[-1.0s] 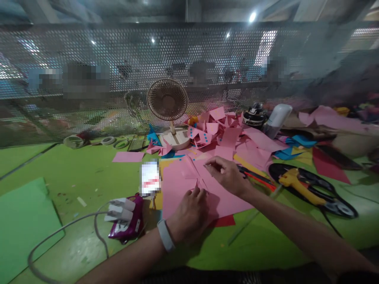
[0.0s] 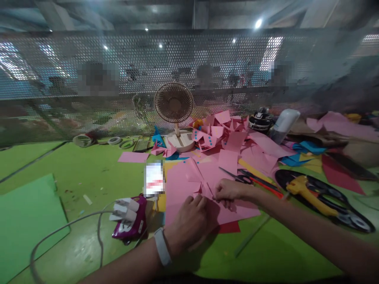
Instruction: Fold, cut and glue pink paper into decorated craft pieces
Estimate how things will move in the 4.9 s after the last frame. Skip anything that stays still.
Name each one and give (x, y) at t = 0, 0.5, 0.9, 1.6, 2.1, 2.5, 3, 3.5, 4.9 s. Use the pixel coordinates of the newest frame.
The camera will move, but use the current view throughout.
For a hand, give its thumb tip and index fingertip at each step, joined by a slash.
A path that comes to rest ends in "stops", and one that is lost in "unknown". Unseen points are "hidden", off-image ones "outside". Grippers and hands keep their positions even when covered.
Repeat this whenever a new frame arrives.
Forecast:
folded pink paper piece: (199, 178) (199, 180) (199, 180) (199, 179) (199, 179) (199, 180) (197, 178) (202, 165) (198, 171)
left hand: (212, 220)/(205, 217) (205, 221)/(199, 222) (205, 221)/(200, 221) (209, 201)/(202, 213) (211, 202)/(201, 214) (208, 204)/(195, 219) (200, 184)/(193, 198) (188, 171)/(190, 171) (187, 170)/(187, 174)
right hand: (216, 200)/(220, 203) (211, 200)/(218, 202) (210, 201)/(219, 204) (211, 201)/(219, 204) (212, 202)/(219, 204) (209, 203)/(219, 203) (206, 193)/(213, 194) (212, 168)/(214, 173) (219, 168)/(212, 162)

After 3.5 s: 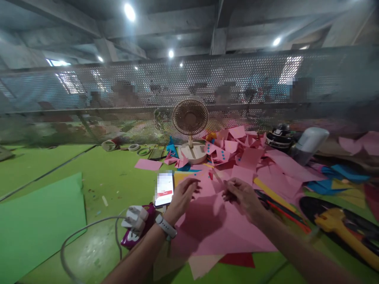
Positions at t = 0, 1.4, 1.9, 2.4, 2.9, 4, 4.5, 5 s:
folded pink paper piece: (214, 180) (209, 186) (211, 207) (214, 215) (212, 209) (211, 207) stops
left hand: (199, 184)/(202, 185) (199, 183)/(199, 187) (209, 195)/(204, 199) (209, 204)/(212, 202) (210, 220)/(210, 201) (211, 223)/(210, 193) (210, 224)/(210, 193) (206, 204)/(210, 194)
right hand: (225, 184)/(227, 190) (233, 185)/(225, 178) (224, 233)/(209, 229) (225, 240)/(213, 233) (216, 226)/(217, 230) (215, 215)/(217, 224) (214, 215)/(218, 221) (214, 216)/(218, 220)

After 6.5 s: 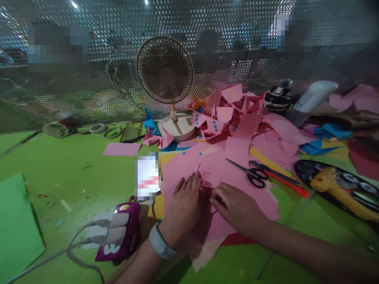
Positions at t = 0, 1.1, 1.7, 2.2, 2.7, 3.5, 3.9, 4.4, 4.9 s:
folded pink paper piece: (205, 190) (205, 191) (206, 196) (207, 194) (207, 191) (210, 195) (210, 197) (210, 189) (206, 190)
left hand: (200, 195)/(203, 177) (199, 197)/(203, 178) (202, 195)/(202, 180) (206, 196)/(204, 179) (203, 195)/(204, 177) (207, 195)/(204, 178) (204, 197)/(206, 182) (219, 236)/(217, 209) (219, 239)/(217, 208)
right hand: (214, 200)/(216, 201) (214, 200)/(216, 203) (222, 203)/(214, 195) (217, 253)/(211, 211) (217, 250)/(211, 211) (220, 251)/(215, 208) (221, 254)/(216, 209) (221, 250)/(216, 205) (225, 245)/(223, 205)

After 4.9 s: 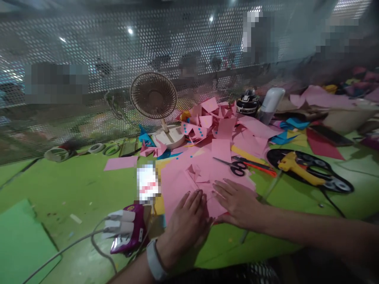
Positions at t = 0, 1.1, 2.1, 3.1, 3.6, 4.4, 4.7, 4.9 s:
folded pink paper piece: (197, 185) (200, 182) (199, 183) (194, 183) (197, 183) (198, 178) (199, 163) (197, 165)
left hand: (211, 220)/(208, 197) (214, 223)/(208, 197) (210, 203)/(199, 214) (179, 167)/(181, 176) (194, 175)/(195, 181) (182, 168)/(195, 170) (178, 167)/(182, 166) (193, 176)/(198, 171)
right hand: (216, 223)/(212, 195) (218, 196)/(226, 198) (211, 200)/(220, 203) (205, 182)/(205, 184) (206, 189)/(205, 192) (212, 159)/(214, 164) (221, 149)/(223, 156) (214, 169)/(209, 165)

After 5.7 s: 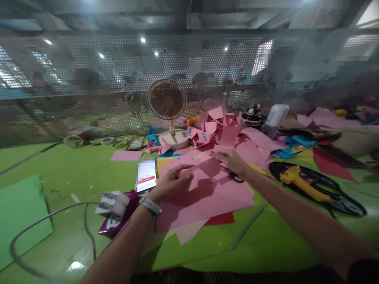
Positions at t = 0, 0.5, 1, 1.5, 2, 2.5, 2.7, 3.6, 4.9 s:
folded pink paper piece: (203, 169) (199, 168) (196, 171) (195, 169) (195, 168) (193, 168) (196, 168) (195, 167) (188, 175)
yellow hot glue gun: (299, 181) (299, 181) (299, 181) (299, 181) (299, 181) (299, 181) (297, 180) (298, 174) (210, 174)
left hand: (192, 177)/(194, 168) (184, 166)/(185, 173) (179, 162)/(182, 170) (176, 168)/(176, 162) (176, 169)/(179, 159) (180, 169)/(173, 164) (180, 170)/(178, 168) (180, 173)/(179, 175) (186, 172)/(184, 179)
right hand: (213, 154)/(214, 161) (212, 158)/(210, 161) (211, 160)/(208, 165) (210, 162)/(208, 160) (225, 144)/(223, 141) (304, 170)/(300, 167) (305, 182)/(301, 177) (302, 180)/(305, 169) (206, 182)/(208, 181)

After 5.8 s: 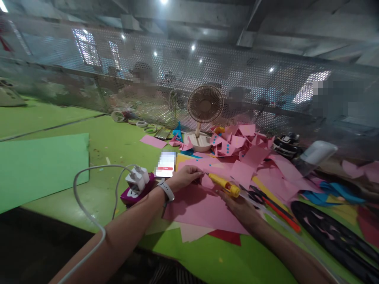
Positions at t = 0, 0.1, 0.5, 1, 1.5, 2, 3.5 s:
folded pink paper piece: (206, 177) (206, 177) (207, 177) (208, 176) (208, 175) (214, 175) (209, 176)
yellow hot glue gun: (225, 186) (224, 187) (223, 191) (220, 193) (229, 181) (299, 210) (313, 216)
left hand: (207, 173)/(202, 179) (207, 173)/(202, 179) (208, 173)/(203, 177) (207, 172)/(203, 176) (203, 173)/(199, 177) (201, 172)/(199, 174) (197, 175)/(196, 177)

